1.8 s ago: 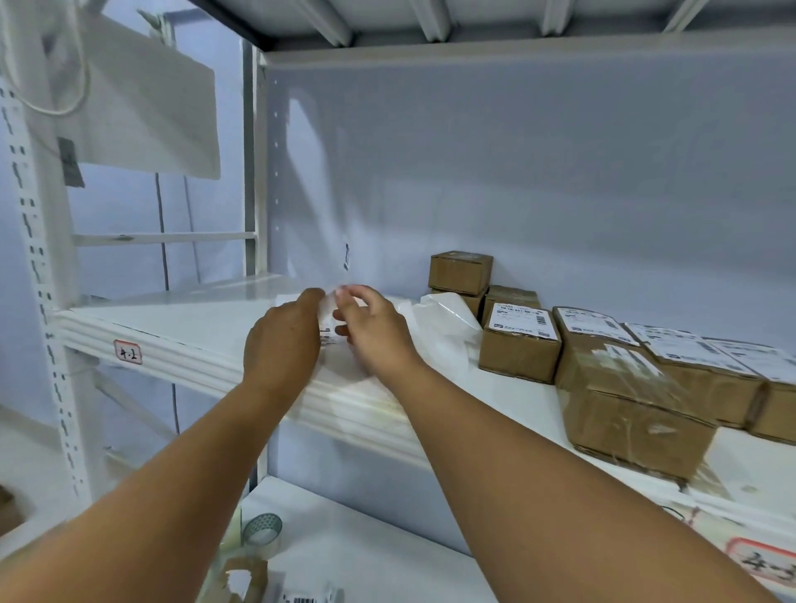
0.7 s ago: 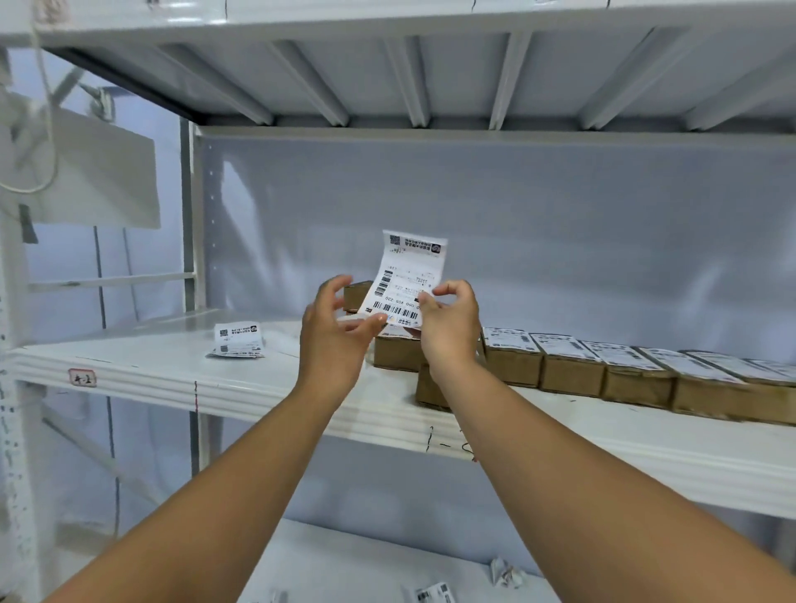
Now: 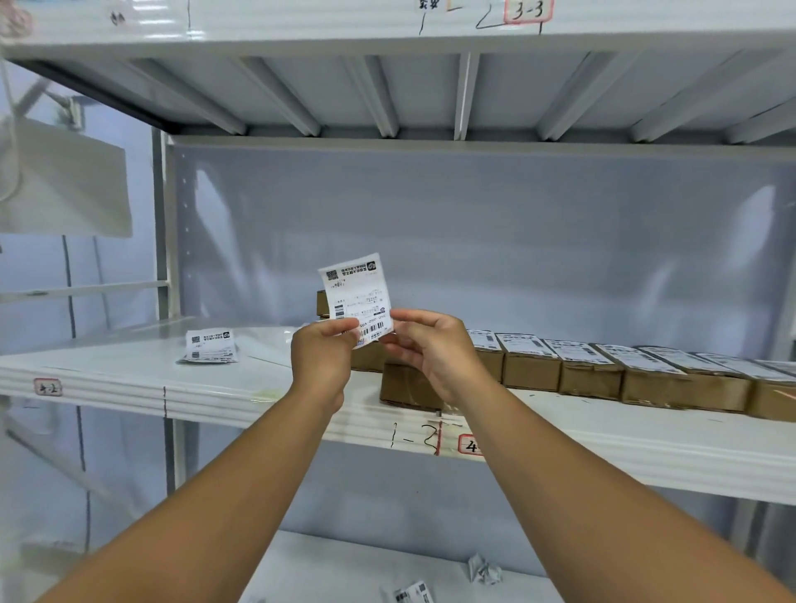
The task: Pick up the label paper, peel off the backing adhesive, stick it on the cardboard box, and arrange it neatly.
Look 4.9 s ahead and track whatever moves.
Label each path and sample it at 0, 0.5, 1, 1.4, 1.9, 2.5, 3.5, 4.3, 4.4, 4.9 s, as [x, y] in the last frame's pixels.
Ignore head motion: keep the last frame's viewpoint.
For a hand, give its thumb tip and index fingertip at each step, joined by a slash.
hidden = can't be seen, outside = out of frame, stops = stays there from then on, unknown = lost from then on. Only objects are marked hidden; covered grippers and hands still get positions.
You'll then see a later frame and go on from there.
white printed shipping label: [356, 298] [367, 298] [374, 306] [374, 324] [328, 303] [325, 258] [393, 316] [427, 313] [428, 317] [422, 326]
white label backing paper: hidden hidden hidden [412, 325] [449, 330] [355, 335] [338, 353] [309, 332] [313, 331] [327, 338]
left hand: [355, 334]/[360, 321] [371, 336]/[381, 324] [393, 332]/[397, 337] [355, 330]/[362, 330] [289, 305]/[293, 293] [366, 351]/[340, 267] [355, 339]/[372, 300] [283, 339]/[287, 330] [297, 332]/[294, 320] [315, 337]/[319, 315]
right hand: [394, 326]/[388, 316] [401, 333]/[397, 319] [400, 340]/[397, 330] [435, 344]/[416, 333] [491, 339]/[475, 308] [392, 318]/[374, 311] [412, 298]/[394, 295] [449, 320]/[454, 318] [450, 327]/[454, 325] [438, 331]/[439, 323]

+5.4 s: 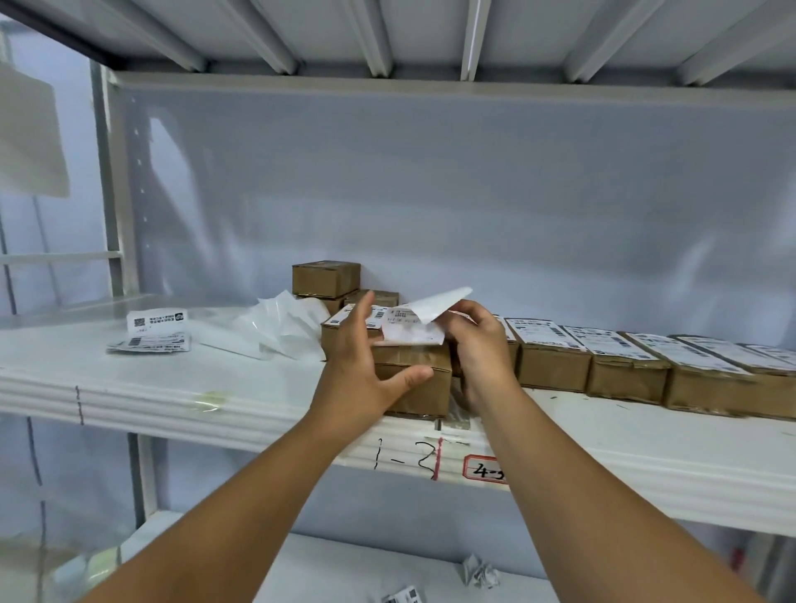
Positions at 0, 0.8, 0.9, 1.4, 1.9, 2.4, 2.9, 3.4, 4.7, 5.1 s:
white printed shipping label: [419, 317] [480, 267] [480, 229] [433, 309] [414, 322] [423, 322] [425, 321] [423, 323] [419, 332] [421, 332]
left hand: [434, 367]/[378, 289] [442, 374]/[368, 285] [435, 374]/[371, 291] [419, 370]/[378, 292] [399, 346]/[373, 294] [388, 343]/[395, 327] [388, 345]/[396, 339] [388, 345]/[393, 338] [398, 368]/[430, 352] [418, 387]/[437, 350]
right hand: [432, 319]/[433, 305] [471, 261]/[479, 257] [479, 232]/[502, 229] [442, 334]/[435, 317] [427, 329]/[421, 318] [440, 328]/[432, 317] [442, 327]/[433, 317] [441, 329]/[433, 317] [443, 332]/[428, 324] [450, 342]/[430, 333]

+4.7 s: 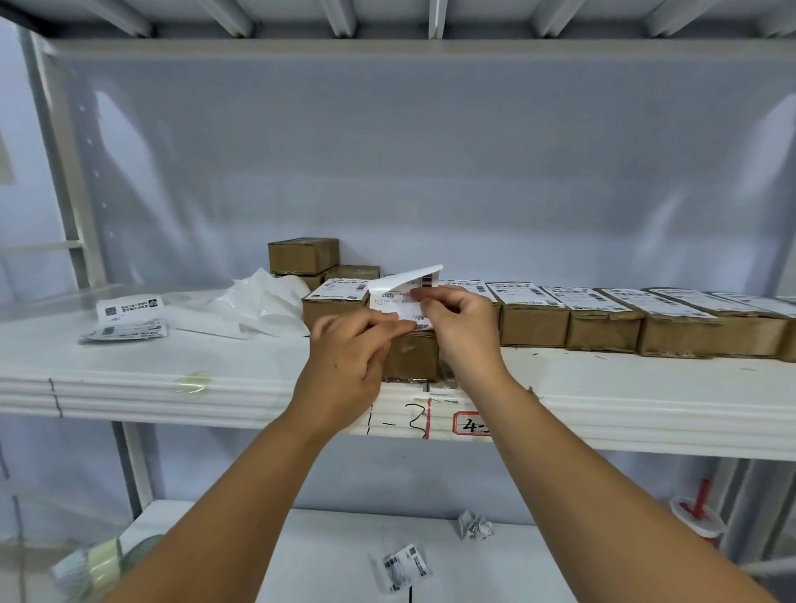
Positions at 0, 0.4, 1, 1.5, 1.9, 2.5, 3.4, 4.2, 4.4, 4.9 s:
white printed shipping label: [402, 298] [403, 299] [402, 296] [407, 296] [406, 303] [402, 305] [405, 279] [414, 287] [408, 283] [400, 286]
left hand: [383, 334]/[414, 317] [404, 352]/[421, 315] [402, 349]/[417, 311] [403, 351]/[423, 320] [403, 338]/[338, 257] [421, 350]/[376, 290] [431, 350]/[406, 310] [420, 342]/[370, 291] [408, 339]/[368, 283] [382, 310]/[362, 278]
right hand: [426, 298]/[410, 290] [433, 307]/[413, 299] [431, 310]/[411, 306] [434, 305]/[413, 290] [419, 302]/[438, 292] [415, 296]/[424, 285] [424, 248]/[438, 240] [423, 301]/[409, 276] [424, 297]/[412, 270] [415, 286]/[413, 281]

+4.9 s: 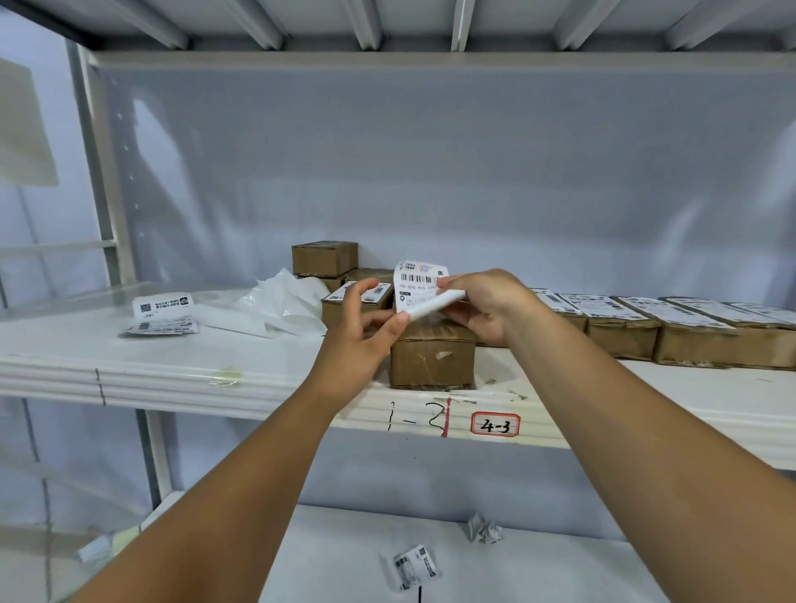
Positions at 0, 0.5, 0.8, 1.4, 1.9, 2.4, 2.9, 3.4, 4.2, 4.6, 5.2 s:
white printed shipping label: [422, 290] [423, 297] [423, 296] [425, 298] [426, 300] [423, 302] [432, 312] [428, 300] [416, 303] [426, 311] [431, 323]
left hand: [405, 312]/[386, 281] [406, 319]/[414, 313] [408, 320]/[415, 320] [409, 324]/[416, 316] [409, 333]/[419, 325] [437, 339]/[424, 330] [444, 353]/[440, 325] [451, 352]/[443, 332] [455, 353]/[448, 336] [434, 331]/[452, 336] [423, 318]/[421, 324]
right hand: [435, 290]/[434, 285] [436, 301]/[436, 296] [439, 303]/[438, 296] [440, 304]/[439, 298] [438, 310]/[439, 301] [437, 315]/[440, 306] [438, 310]/[440, 301] [443, 306]/[442, 302] [440, 313]/[441, 306] [451, 306]/[450, 312] [455, 305]/[456, 298]

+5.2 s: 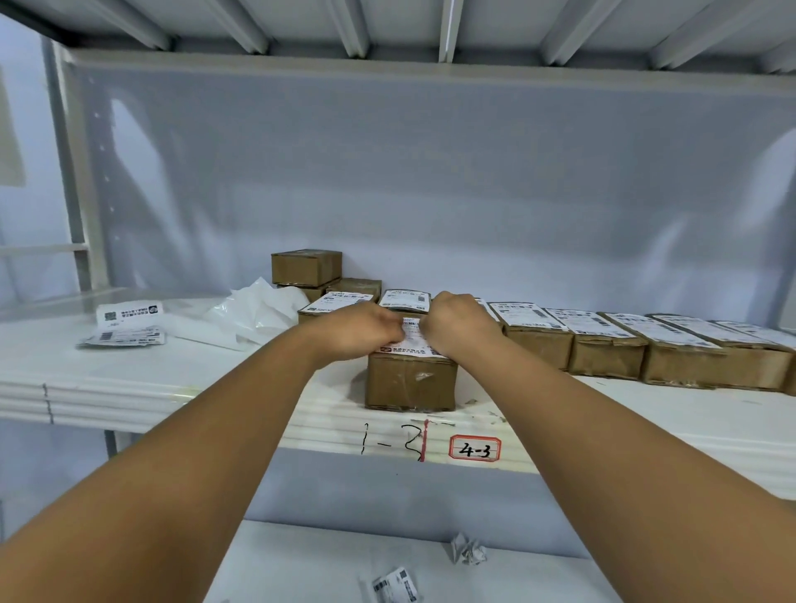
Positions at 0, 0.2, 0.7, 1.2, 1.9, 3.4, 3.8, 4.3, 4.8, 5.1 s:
white printed shipping label: [412, 338] [411, 338] [411, 338] [406, 336] [399, 327] hidden hidden hidden hidden [410, 327]
taped brown cardboard box: [412, 369] [412, 369] [413, 372] [410, 372] [398, 359] hidden hidden hidden [415, 351] [415, 351]
cardboard box with yellow mark: [306, 267] [306, 267] [306, 267] [306, 267] [306, 267] [278, 271] [278, 266] [302, 252] [310, 252] [277, 266]
left hand: [402, 332]/[400, 339] [406, 325]/[398, 338] [402, 320]/[382, 331] [400, 363]/[411, 339] [370, 357]/[382, 316] [263, 336]/[264, 319] [283, 334]/[279, 293] [301, 342]/[276, 346] [279, 329]/[261, 282] [236, 270]/[258, 261]
right hand: [437, 319]/[439, 312] [439, 320]/[438, 311] [443, 326]/[433, 337] [445, 320]/[444, 307] [438, 318]/[429, 343] [284, 274]/[270, 250] [291, 270]/[279, 247] [318, 271]/[293, 240] [318, 277]/[295, 237] [288, 306]/[259, 258]

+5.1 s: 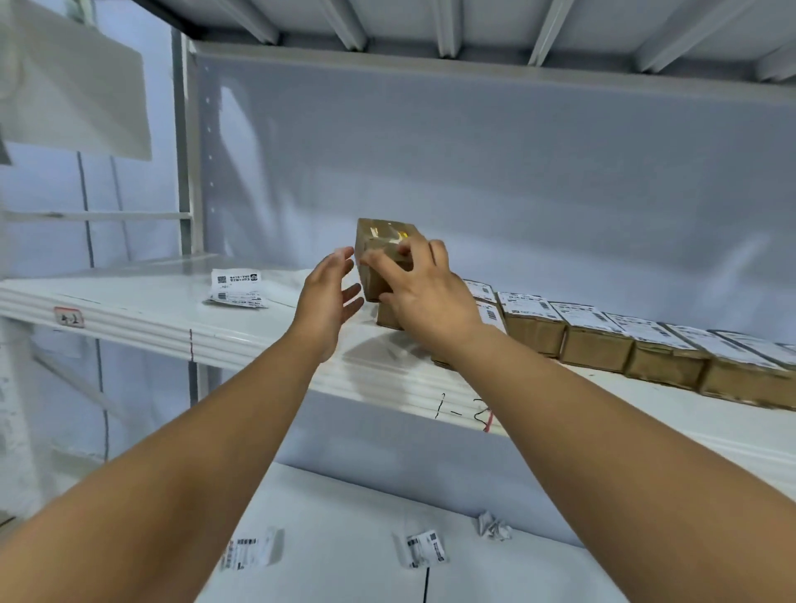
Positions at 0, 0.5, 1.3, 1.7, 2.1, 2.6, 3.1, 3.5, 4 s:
cardboard box with yellow mark: [383, 255] [367, 323] [367, 343] [378, 329] stops
white printed shipping label: [236, 287] [236, 287] [236, 287] [236, 287] [236, 287] [251, 289] [262, 290] [264, 290] [250, 294]
left hand: [346, 255]/[363, 249] [352, 292]/[356, 304] [349, 314]/[356, 298] [249, 327]/[246, 331] [239, 315]/[211, 289] [226, 316]/[216, 291] [220, 317]/[216, 324] [217, 313]/[222, 318] [219, 312]/[223, 298]
right hand: [386, 289]/[368, 247] [372, 332]/[366, 288] [370, 312]/[370, 303] [272, 306]/[266, 301] [254, 315]/[250, 292] [233, 313]/[251, 317] [241, 309]/[257, 315] [255, 307]/[253, 303] [233, 309]/[256, 317]

